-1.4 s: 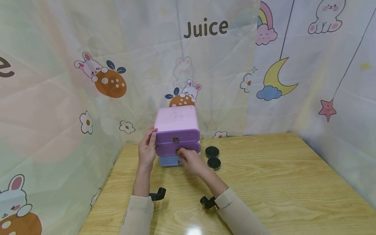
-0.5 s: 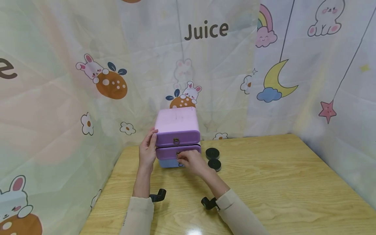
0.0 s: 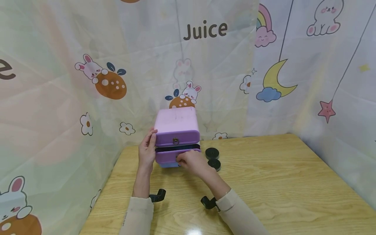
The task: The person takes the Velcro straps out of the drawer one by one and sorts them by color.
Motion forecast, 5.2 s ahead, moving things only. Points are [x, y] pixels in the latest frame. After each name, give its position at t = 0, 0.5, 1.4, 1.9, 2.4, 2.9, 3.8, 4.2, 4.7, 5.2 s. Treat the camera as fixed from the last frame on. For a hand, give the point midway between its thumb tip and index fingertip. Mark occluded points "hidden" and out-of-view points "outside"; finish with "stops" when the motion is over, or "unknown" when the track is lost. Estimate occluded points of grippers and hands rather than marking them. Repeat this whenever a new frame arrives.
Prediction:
purple plastic drawer: [175, 155] [174, 158] [175, 163] [175, 164] stops
right hand: [178, 163] [180, 167] [180, 179] [179, 183] [180, 186] [169, 171] [177, 160] [178, 159] [181, 161] [183, 166]

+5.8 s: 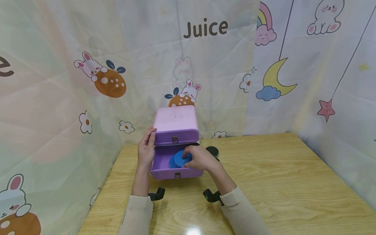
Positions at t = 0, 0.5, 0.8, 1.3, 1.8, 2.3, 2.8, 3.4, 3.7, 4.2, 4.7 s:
blue Velcro strap roll: [183, 158] [183, 158] [183, 158] [185, 155] [194, 151] [201, 149] [203, 149] [205, 149] [209, 147] [214, 145] [215, 144]
right hand: [184, 164] [184, 164] [183, 163] [185, 159] [193, 155] [202, 152] [204, 152] [206, 152] [209, 150] [213, 147] [214, 146]

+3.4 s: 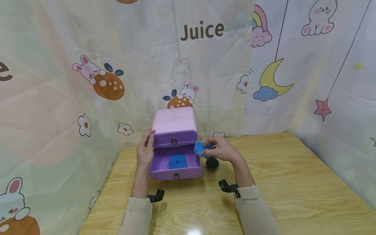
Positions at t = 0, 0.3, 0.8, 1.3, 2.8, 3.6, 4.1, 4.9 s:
blue Velcro strap roll: [203, 149] [207, 148] [212, 146] [213, 145] [224, 148] [225, 151] [224, 151] [228, 152]
right hand: [205, 152] [208, 151] [211, 147] [213, 146] [224, 149] [225, 152] [225, 151] [214, 137]

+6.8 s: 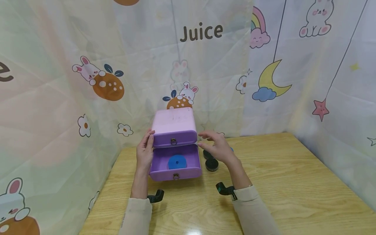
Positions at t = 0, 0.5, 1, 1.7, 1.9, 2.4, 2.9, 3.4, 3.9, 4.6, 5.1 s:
blue Velcro strap roll: [177, 163] [177, 163] [177, 163] [177, 163] [177, 163] [177, 162] [177, 162] [177, 162] [177, 158] [179, 155] [183, 152]
right hand: [199, 140] [196, 142] [189, 148] [180, 157] [179, 160] [179, 165] [180, 167] [180, 166] [178, 163] [181, 160] [185, 157]

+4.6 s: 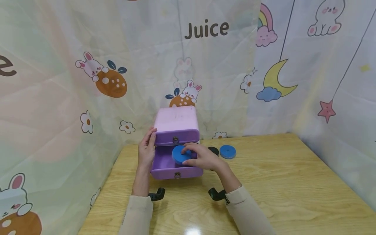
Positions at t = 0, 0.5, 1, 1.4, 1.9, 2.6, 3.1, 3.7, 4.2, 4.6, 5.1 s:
blue Velcro strap roll: [182, 154] [186, 151] [191, 147] [194, 145] [201, 141] [213, 140] [215, 141] [221, 140] [226, 142] [228, 149] [232, 159]
right hand: [184, 160] [188, 156] [193, 151] [197, 150] [204, 146] [214, 143] [216, 144] [221, 143] [227, 144] [229, 152] [231, 162]

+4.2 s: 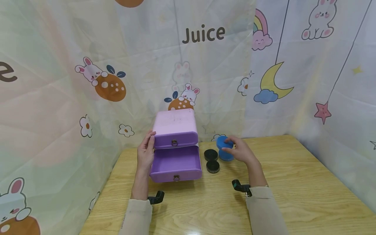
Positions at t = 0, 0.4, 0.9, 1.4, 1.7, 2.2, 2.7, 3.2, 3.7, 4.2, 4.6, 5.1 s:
blue Velcro strap roll: [224, 144] [226, 151] [230, 160] [231, 165] stops
right hand: [225, 146] [227, 153] [230, 164] [233, 169] [234, 170] [233, 170] [232, 163] [214, 149] [207, 151] [198, 155] [194, 159] [189, 165]

